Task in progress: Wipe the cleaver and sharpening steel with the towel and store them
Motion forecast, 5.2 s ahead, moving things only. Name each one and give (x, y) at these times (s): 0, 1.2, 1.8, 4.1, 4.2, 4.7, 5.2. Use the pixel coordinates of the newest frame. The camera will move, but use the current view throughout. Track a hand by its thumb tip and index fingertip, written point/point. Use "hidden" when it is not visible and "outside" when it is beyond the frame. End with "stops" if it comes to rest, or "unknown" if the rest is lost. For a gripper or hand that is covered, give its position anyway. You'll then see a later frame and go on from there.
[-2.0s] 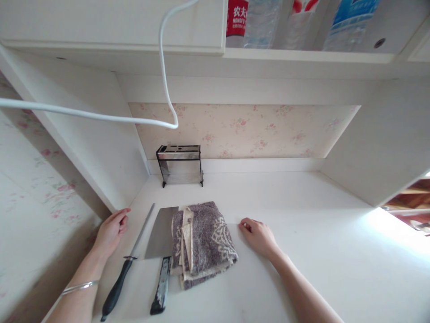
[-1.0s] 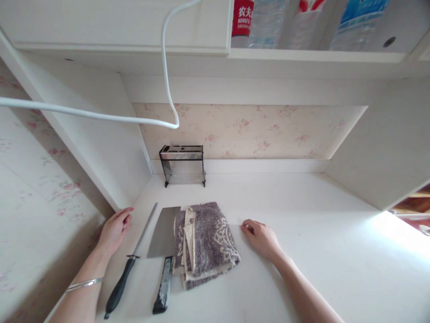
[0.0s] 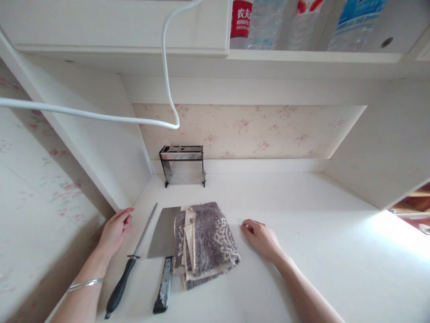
metal knife rack with black frame: (183, 165) (183, 165) (183, 165) (236, 166) (238, 166) stops
left hand: (133, 212)/(134, 210) (133, 212)/(135, 210) (134, 212)/(135, 210) (221, 166)/(217, 154) (224, 165)/(221, 155) (222, 155)/(222, 153) (211, 188)/(211, 188)
right hand: (244, 226)/(243, 227) (245, 226)/(243, 227) (244, 226)/(243, 227) (257, 172)/(252, 162) (258, 172)/(253, 163) (255, 168)/(252, 160) (226, 228)/(218, 220)

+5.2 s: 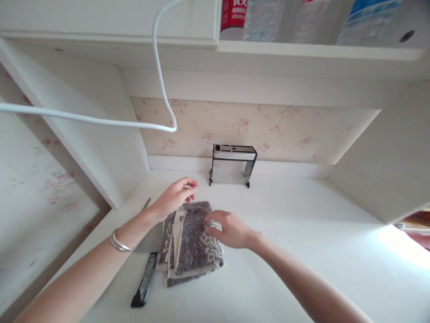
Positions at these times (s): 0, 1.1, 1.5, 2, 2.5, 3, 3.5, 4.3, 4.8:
grey-purple patterned towel: (193, 240) (231, 215) (236, 216) (250, 221) (244, 225) (239, 229) (257, 223) (286, 214) (243, 231)
cleaver with dark handle: (152, 243) (163, 227) (182, 205) (221, 207) (228, 212) (242, 206) (236, 229) (225, 219) (229, 213)
left hand: (197, 189)/(199, 188) (161, 252)/(150, 262) (186, 237)/(184, 234) (221, 242)/(218, 235) (223, 250)/(223, 240) (225, 259)/(226, 250) (226, 263)/(230, 252) (212, 242)/(220, 247) (207, 234)/(217, 250)
right hand: (211, 231)/(203, 222) (244, 217)/(239, 215) (250, 219)/(243, 213) (266, 215)/(249, 209) unknown

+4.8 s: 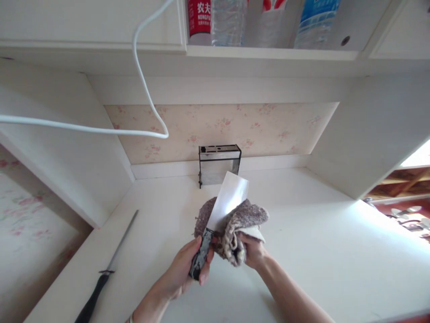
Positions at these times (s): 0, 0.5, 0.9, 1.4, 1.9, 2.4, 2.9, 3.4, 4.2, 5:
grey-purple patterned towel: (235, 227) (228, 228) (244, 220) (257, 212) (275, 209) (294, 205) (298, 208) (290, 207) (230, 220) (178, 221)
cleaver with dark handle: (220, 212) (222, 205) (221, 223) (229, 237) (230, 234) (220, 219) (236, 225) (242, 233) (240, 238) (240, 238)
left hand: (200, 237)/(212, 251) (205, 238)/(211, 249) (203, 237)/(209, 248) (206, 249)/(208, 264) (204, 244)/(207, 261) (216, 241)/(218, 237) (238, 249)/(236, 252) (252, 261)/(251, 258) (214, 237)/(220, 228) (187, 225)/(182, 216)
right hand: (235, 234)/(233, 229) (222, 233)/(223, 223) (236, 219)/(237, 209) (252, 206)/(249, 201) unknown

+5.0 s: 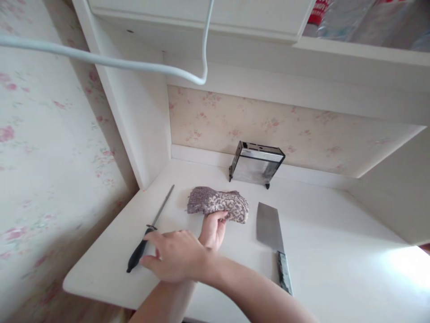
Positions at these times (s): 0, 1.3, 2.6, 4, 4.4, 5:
grey-purple patterned towel: (218, 204) (229, 203) (214, 206) hidden (228, 211) (226, 209)
sharpening steel with black handle: (153, 224) (225, 204) (230, 223) (243, 266) hidden hidden
left hand: (226, 210)/(221, 200) (220, 203)/(226, 211) (210, 201)/(217, 195) unknown
right hand: (142, 260)/(146, 238) (234, 226)/(235, 226) (242, 242)/(235, 244) (242, 286)/(247, 312) unknown

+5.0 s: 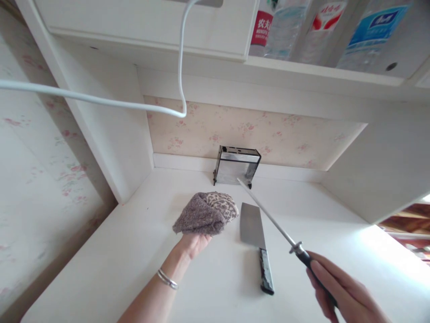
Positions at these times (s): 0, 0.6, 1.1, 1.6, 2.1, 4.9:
grey-purple patterned towel: (206, 214) (205, 215) (204, 218) (197, 212) (193, 209) hidden
sharpening steel with black handle: hidden (213, 226) (222, 238) (248, 260) (271, 232) (222, 247)
left hand: (208, 216)/(207, 203) (211, 219)/(218, 215) (210, 214)/(214, 207) (200, 209)/(200, 199) (197, 208)/(199, 198) unknown

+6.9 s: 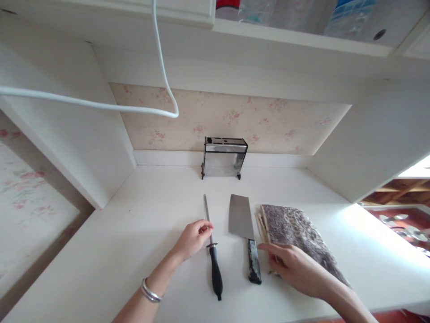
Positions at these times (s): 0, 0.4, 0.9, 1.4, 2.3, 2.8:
cleaver with dark handle: (243, 227) (243, 227) (261, 199) (261, 122) (239, 126) (236, 141)
right hand: (274, 256)/(259, 247) (266, 259)/(251, 258) (271, 201)/(272, 199) (276, 102)/(279, 108) (249, 97)/(255, 108) (238, 125)/(242, 130)

